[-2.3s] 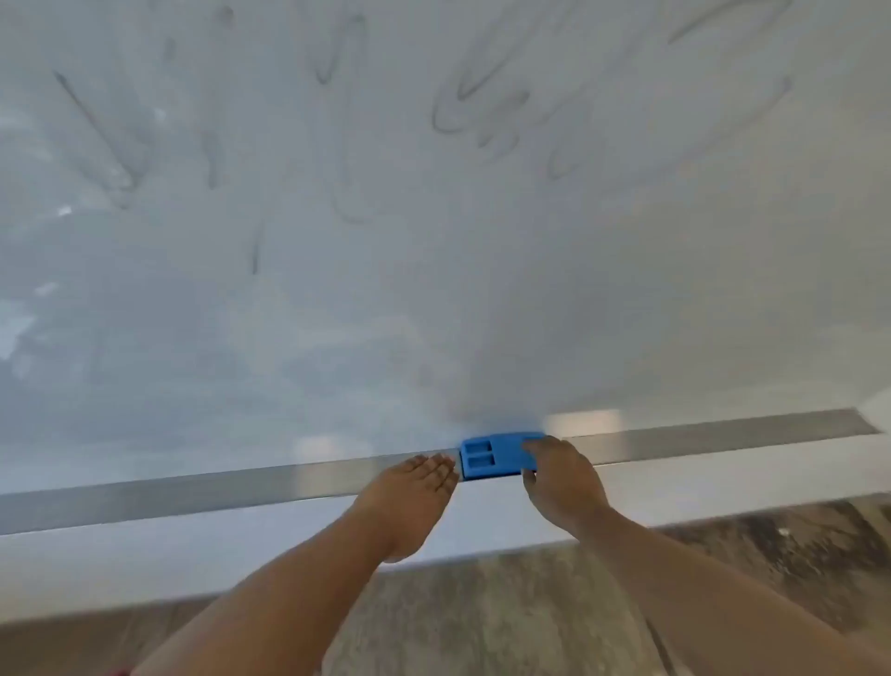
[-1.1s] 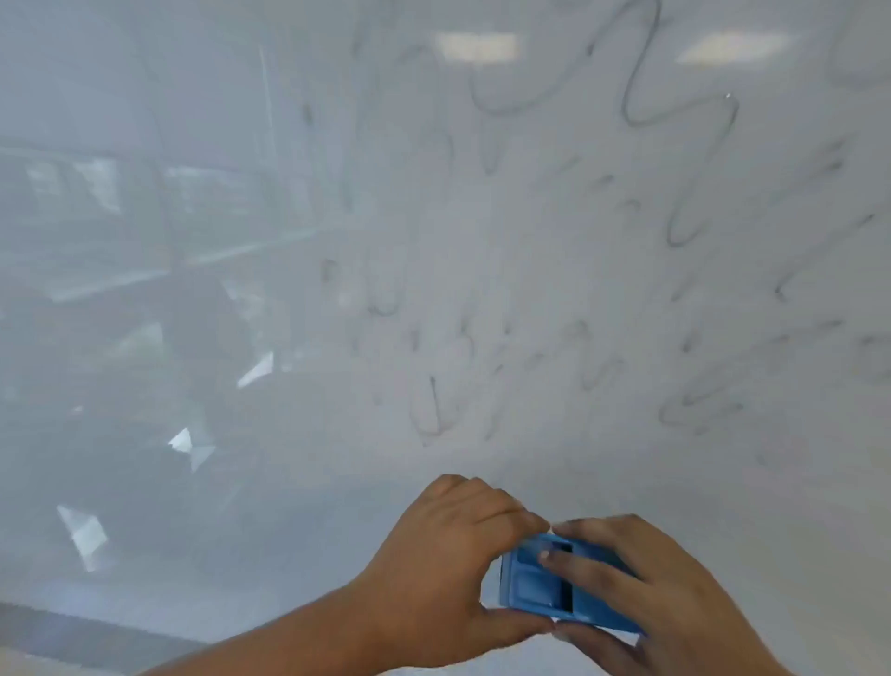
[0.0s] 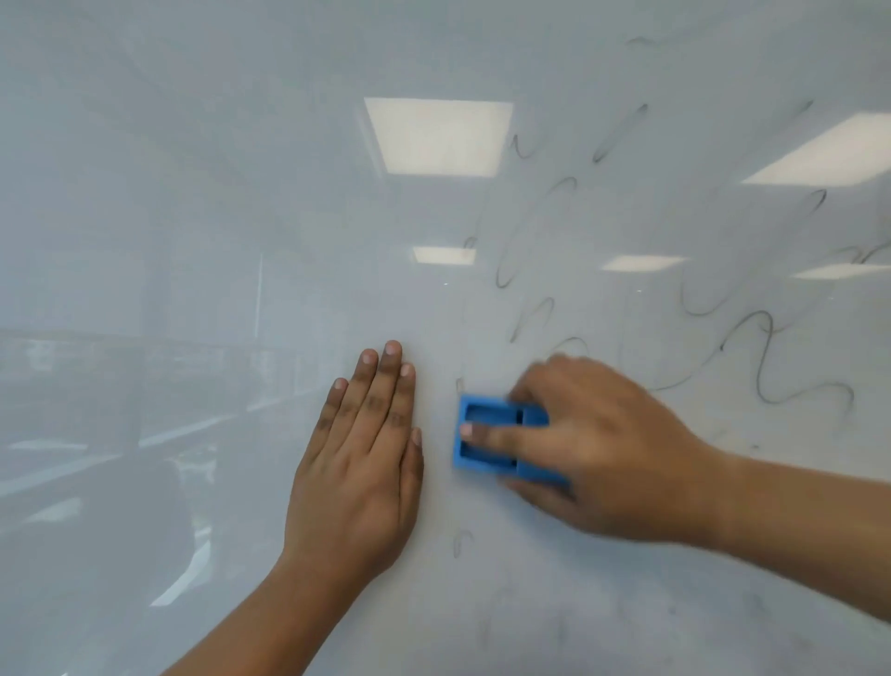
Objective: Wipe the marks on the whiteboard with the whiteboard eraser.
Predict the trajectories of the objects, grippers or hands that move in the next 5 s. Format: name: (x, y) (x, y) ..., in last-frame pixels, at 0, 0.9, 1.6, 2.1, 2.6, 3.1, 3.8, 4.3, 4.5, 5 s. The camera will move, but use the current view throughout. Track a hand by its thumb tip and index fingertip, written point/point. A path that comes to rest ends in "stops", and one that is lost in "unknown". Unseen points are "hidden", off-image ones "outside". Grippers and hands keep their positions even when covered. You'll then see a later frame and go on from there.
blue whiteboard eraser: (522, 440) (510, 257) (537, 259) (626, 117) (616, 214) (599, 365) (509, 664) (585, 595) outside outside
left hand: (408, 426)/(400, 360) (403, 449)/(402, 371) (445, 360)/(451, 305) (447, 350)/(449, 299) (450, 353)/(448, 294) (449, 499)/(439, 431) (416, 507)/(434, 447) (413, 507)/(431, 447) (418, 512)/(437, 446) (535, 458)/(544, 385)
right hand: (501, 465)/(468, 422) (481, 279)/(462, 221) (517, 291)/(482, 240) (590, 136)/(586, 79) (584, 239)/(580, 189) (570, 388)/(570, 328) (490, 669)/(476, 637) (569, 614)/(561, 561) outside outside

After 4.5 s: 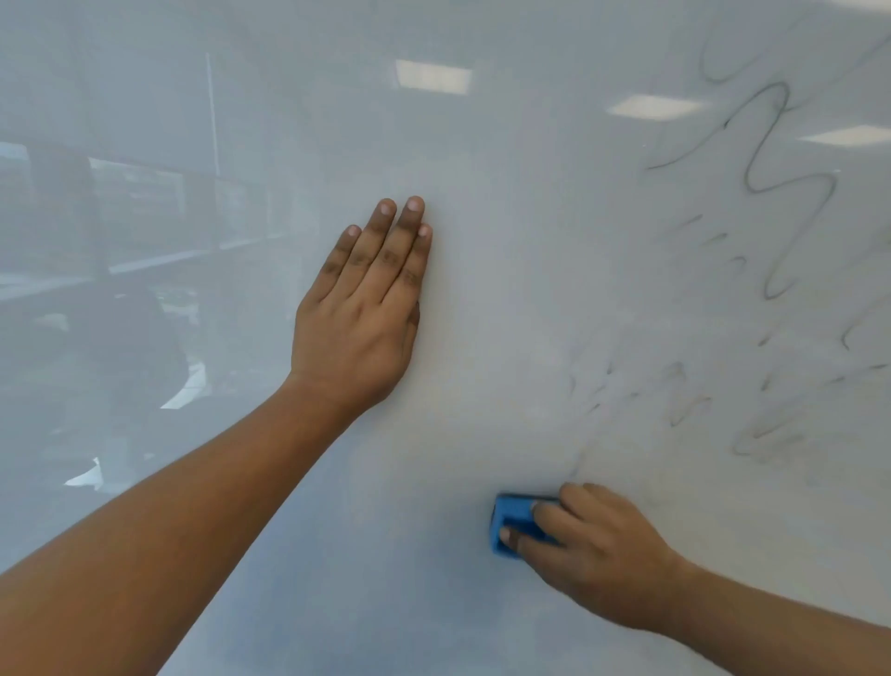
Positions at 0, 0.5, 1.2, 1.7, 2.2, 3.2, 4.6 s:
blue whiteboard eraser: (536, 527) (566, 448) (594, 550) (608, 358) (698, 52) outside outside
left hand: (395, 282)/(415, 215) (513, 229)/(533, 148) (505, 245)/(521, 175) (497, 256)/(517, 186) (556, 143)/(572, 62) (540, 143)/(562, 79) (615, 61)/outside
right hand: (527, 536)/(512, 522) (558, 460)/(544, 435) (557, 554)/(539, 548) (567, 367)/(570, 341) (658, 85)/(659, 3) outside outside

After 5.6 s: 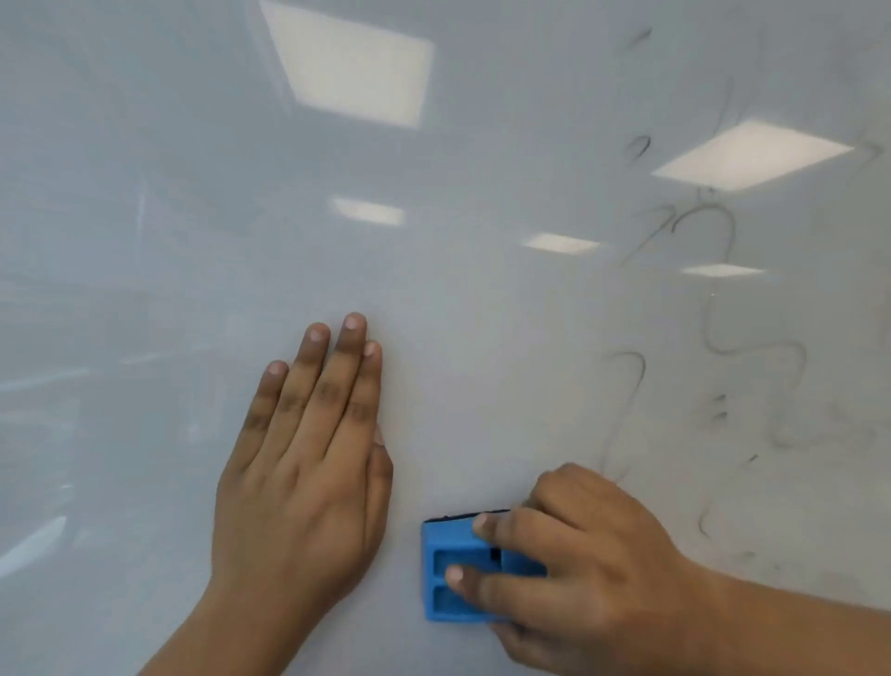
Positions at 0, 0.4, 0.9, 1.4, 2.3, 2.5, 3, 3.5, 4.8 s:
blue whiteboard eraser: (498, 566) (521, 460) (536, 586) outside (628, 210) (618, 340) (661, 86) outside outside
left hand: (363, 423)/(360, 337) (352, 422)/(351, 341) (355, 424)/(348, 344) (358, 427)/(351, 348) (481, 258)/(476, 160) (481, 274)/(475, 189) (470, 267)/(469, 191) (467, 268)/(467, 191) (529, 267)/(550, 196)
right hand: (482, 578)/(458, 551) (490, 482)/(494, 436) (513, 591)/(522, 544) outside (593, 245)/(603, 173) (593, 375)/(580, 322) (647, 118)/(631, 52) outside outside

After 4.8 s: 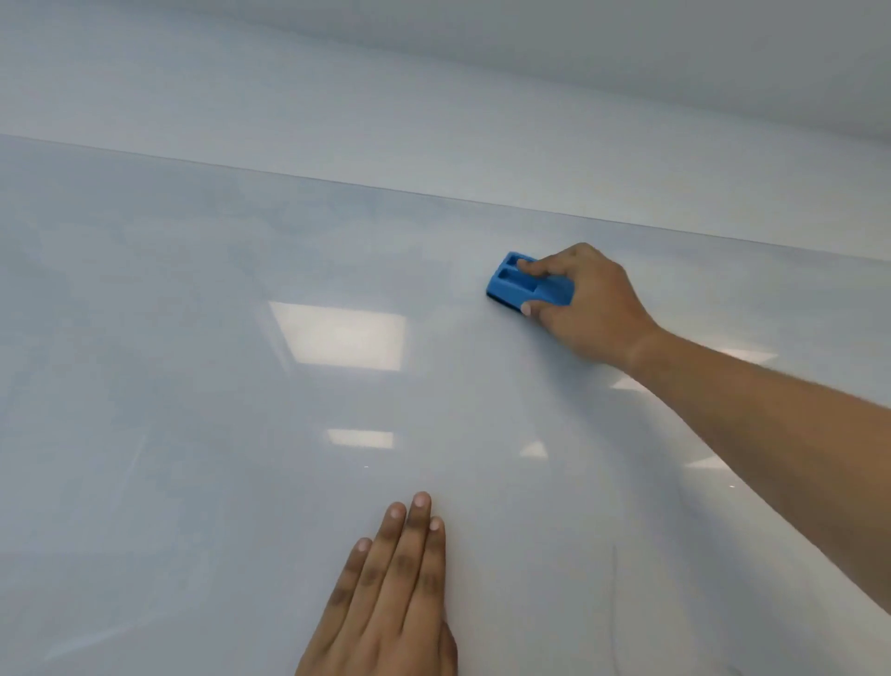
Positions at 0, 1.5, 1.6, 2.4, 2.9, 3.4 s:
blue whiteboard eraser: (535, 287) outside (666, 656) outside outside outside
left hand: (410, 607)/(429, 521) (496, 617)/(478, 525) (496, 614)/(478, 523) outside outside outside
right hand: (521, 303)/(516, 262) outside outside/(625, 619) outside outside outside

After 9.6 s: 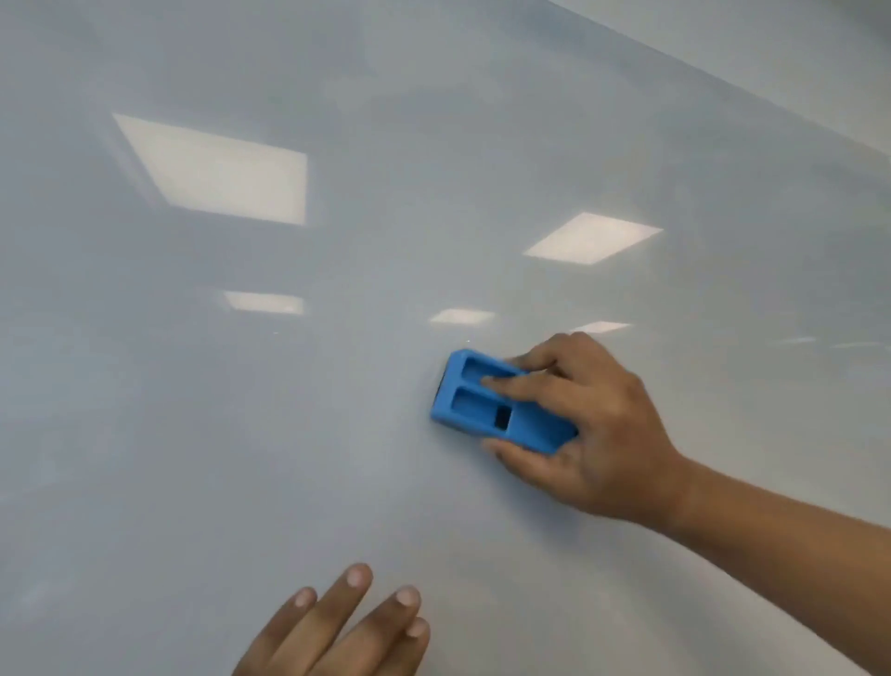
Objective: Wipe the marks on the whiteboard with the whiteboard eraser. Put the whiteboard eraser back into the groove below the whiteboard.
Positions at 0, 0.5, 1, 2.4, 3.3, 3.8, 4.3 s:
blue whiteboard eraser: (507, 404) outside outside (353, 393) (659, 544) outside hidden
left hand: (401, 662)/(432, 627) (182, 648)/(220, 528) (229, 617)/(214, 513) (198, 650)/(229, 540) (204, 629)/(205, 527) unknown
right hand: (486, 428)/(491, 372) outside/(410, 646) outside (319, 427)/(337, 362) (633, 511)/(674, 512) outside unknown

